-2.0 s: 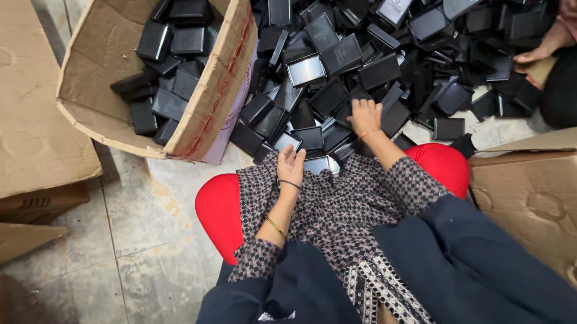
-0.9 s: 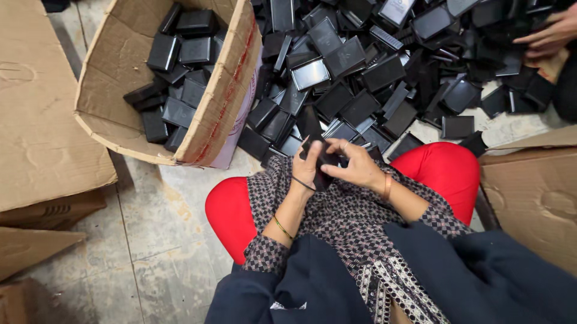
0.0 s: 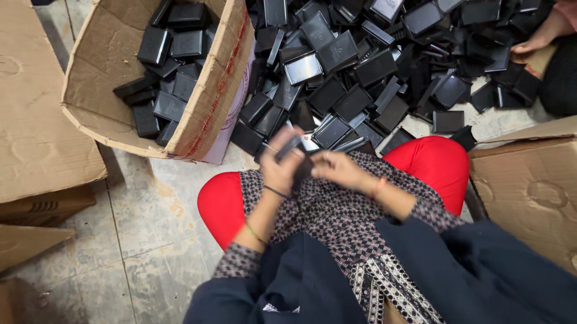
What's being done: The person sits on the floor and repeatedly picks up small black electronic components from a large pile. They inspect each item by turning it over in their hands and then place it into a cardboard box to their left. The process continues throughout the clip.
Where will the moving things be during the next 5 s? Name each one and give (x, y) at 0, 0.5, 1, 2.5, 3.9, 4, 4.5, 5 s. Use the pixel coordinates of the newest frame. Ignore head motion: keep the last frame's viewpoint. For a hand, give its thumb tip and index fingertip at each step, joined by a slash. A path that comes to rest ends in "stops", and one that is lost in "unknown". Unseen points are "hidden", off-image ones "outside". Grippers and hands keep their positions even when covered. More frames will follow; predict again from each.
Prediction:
black plastic case: (294, 160) (150, 120) stops
black plastic case: hidden hidden (270, 166) (289, 139) (303, 152) (300, 156) (183, 85) (152, 92)
left hand: (289, 147)/(288, 131) (292, 145)/(276, 137) (251, 147)/(253, 146) (289, 131)/(282, 127) (266, 132)/(294, 129) (264, 135)/(292, 134) (207, 90)/(174, 100) (307, 143)/(304, 133)
right hand: (317, 168)/(313, 158) (318, 164)/(317, 160) (327, 154)/(327, 151) (302, 123)/(299, 109) (311, 175)/(308, 148) (311, 182)/(309, 149) (348, 118)/(355, 116) (341, 141)/(348, 142)

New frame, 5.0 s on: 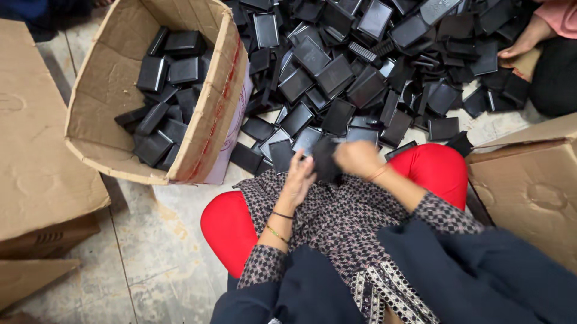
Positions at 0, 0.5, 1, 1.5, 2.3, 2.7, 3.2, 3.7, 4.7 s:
black plastic case: (325, 159) (290, 170) (303, 155) (297, 169) (157, 119) (157, 119) (157, 119) (157, 119) hidden
black plastic case: hidden hidden hidden hidden hidden (276, 159) (289, 148) (293, 153) (159, 106)
left hand: (306, 157)/(303, 148) (283, 150)/(285, 151) (282, 142)/(302, 138) (262, 149)/(289, 146) (277, 141)/(282, 152) (271, 146)/(264, 140) (283, 137)/(291, 134) (259, 138)/(285, 130) (236, 123)/(216, 120)
right hand: (339, 153)/(347, 153) (310, 109)/(315, 107) (313, 161)/(314, 136) (311, 193)/(307, 165) (310, 144)/(320, 135) (279, 138)/(275, 125) (300, 127)/(299, 114) (304, 163)/(303, 142) (361, 95)/(359, 89)

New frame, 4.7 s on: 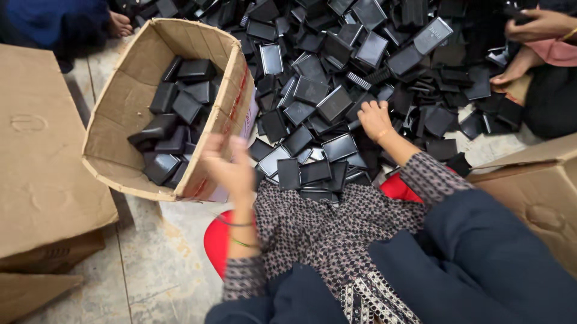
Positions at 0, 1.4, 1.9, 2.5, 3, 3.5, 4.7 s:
black plastic case: hidden (310, 168) (311, 173) (287, 173) (153, 110) stops
black plastic case: hidden hidden hidden hidden hidden (278, 205) (312, 173)
left hand: (241, 144)/(223, 141) (290, 152)/(304, 149) (284, 151)/(302, 147) (269, 162)/(262, 167) (305, 170)/(286, 164) (270, 189)/(267, 181) (298, 160)/(300, 149)
right hand: (361, 117)/(359, 112) (315, 174)/(318, 149) (315, 182)/(313, 159) (321, 187)/(323, 172) (315, 187)/(315, 182) (330, 140)/(331, 124) (314, 185)/(313, 160)

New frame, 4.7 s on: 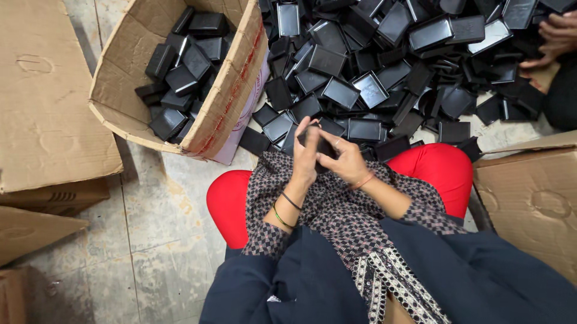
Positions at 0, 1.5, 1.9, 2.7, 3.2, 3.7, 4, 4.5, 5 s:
black plastic case: (318, 144) (168, 124) stops
black plastic case: hidden (298, 142) (300, 180) (313, 151) (303, 148) (139, 105) stops
black plastic case: hidden hidden hidden hidden hidden hidden (291, 139) (310, 135) (311, 143)
left hand: (306, 129)/(309, 119) (305, 136)/(294, 121) (300, 149)/(306, 151) (292, 132)/(302, 123) (302, 133)/(300, 117) (298, 133)/(301, 131) (295, 130)/(285, 119) (311, 129)/(311, 135) (274, 121)/(298, 112)
right hand: (319, 156)/(320, 130) (333, 148)/(333, 143) (338, 146)/(335, 142) (314, 167)/(318, 142) (317, 151)/(316, 144) (352, 123)/(357, 123) (321, 120)/(326, 107) (320, 142)/(327, 118) (315, 160)/(317, 132)

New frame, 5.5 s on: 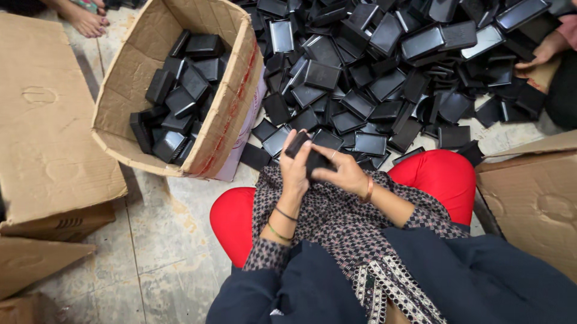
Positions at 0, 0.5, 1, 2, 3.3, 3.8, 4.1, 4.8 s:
black plastic case: (309, 155) (212, 125) (176, 120) stops
black plastic case: hidden hidden (300, 154) (297, 171) (292, 154) (311, 155) (311, 160) (192, 87)
left hand: (305, 143)/(297, 130) (189, 125)/(207, 113) (281, 134)/(283, 127) (290, 152)/(292, 152) (266, 128)/(284, 125) (279, 137)/(303, 130) (273, 140)/(302, 133) (250, 122)/(209, 116)
right hand: (319, 170)/(316, 145) (340, 138)/(338, 129) (312, 136)/(311, 127) (318, 122)/(309, 99) (344, 141)/(349, 118) (313, 160)/(313, 139) (315, 183)/(313, 151) (329, 161)/(350, 135)

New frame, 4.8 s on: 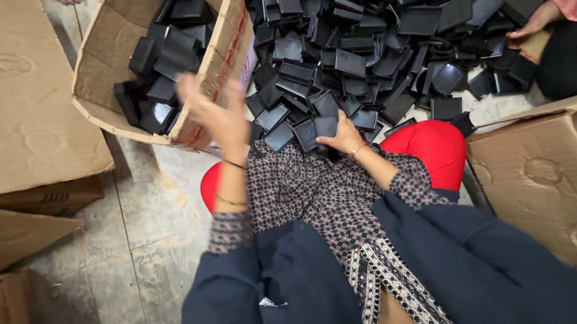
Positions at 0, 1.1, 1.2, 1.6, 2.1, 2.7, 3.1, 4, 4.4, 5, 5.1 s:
black plastic case: (178, 54) (175, 31) (175, 31) (175, 31) (175, 31) (175, 31) (175, 31) (175, 31) (175, 31) hidden hidden
black plastic case: (325, 127) (307, 124) (308, 126) (299, 140) (292, 154) (149, 75) stops
black plastic case: hidden hidden hidden hidden hidden (294, 164) (280, 161) (302, 138) (298, 143) (167, 64) (175, 53)
left hand: (239, 91)/(197, 85) (302, 123)/(304, 122) (294, 121)/(301, 119) (272, 126)/(284, 115) (293, 139)/(287, 119) (284, 142)/(291, 144) (269, 132)/(273, 135) (274, 120)/(288, 111) (295, 135)/(286, 115) (209, 97)/(205, 92) (253, 110)/(249, 104)
right hand: (321, 137)/(342, 110) (315, 140)/(323, 111) (310, 145)/(320, 111) (303, 160)/(304, 133) (307, 161)/(304, 154) (308, 168)/(304, 161) (315, 119)/(322, 105) (302, 159)/(303, 130) (316, 150)/(310, 141) (343, 71)/(348, 47) (349, 68)/(354, 53)

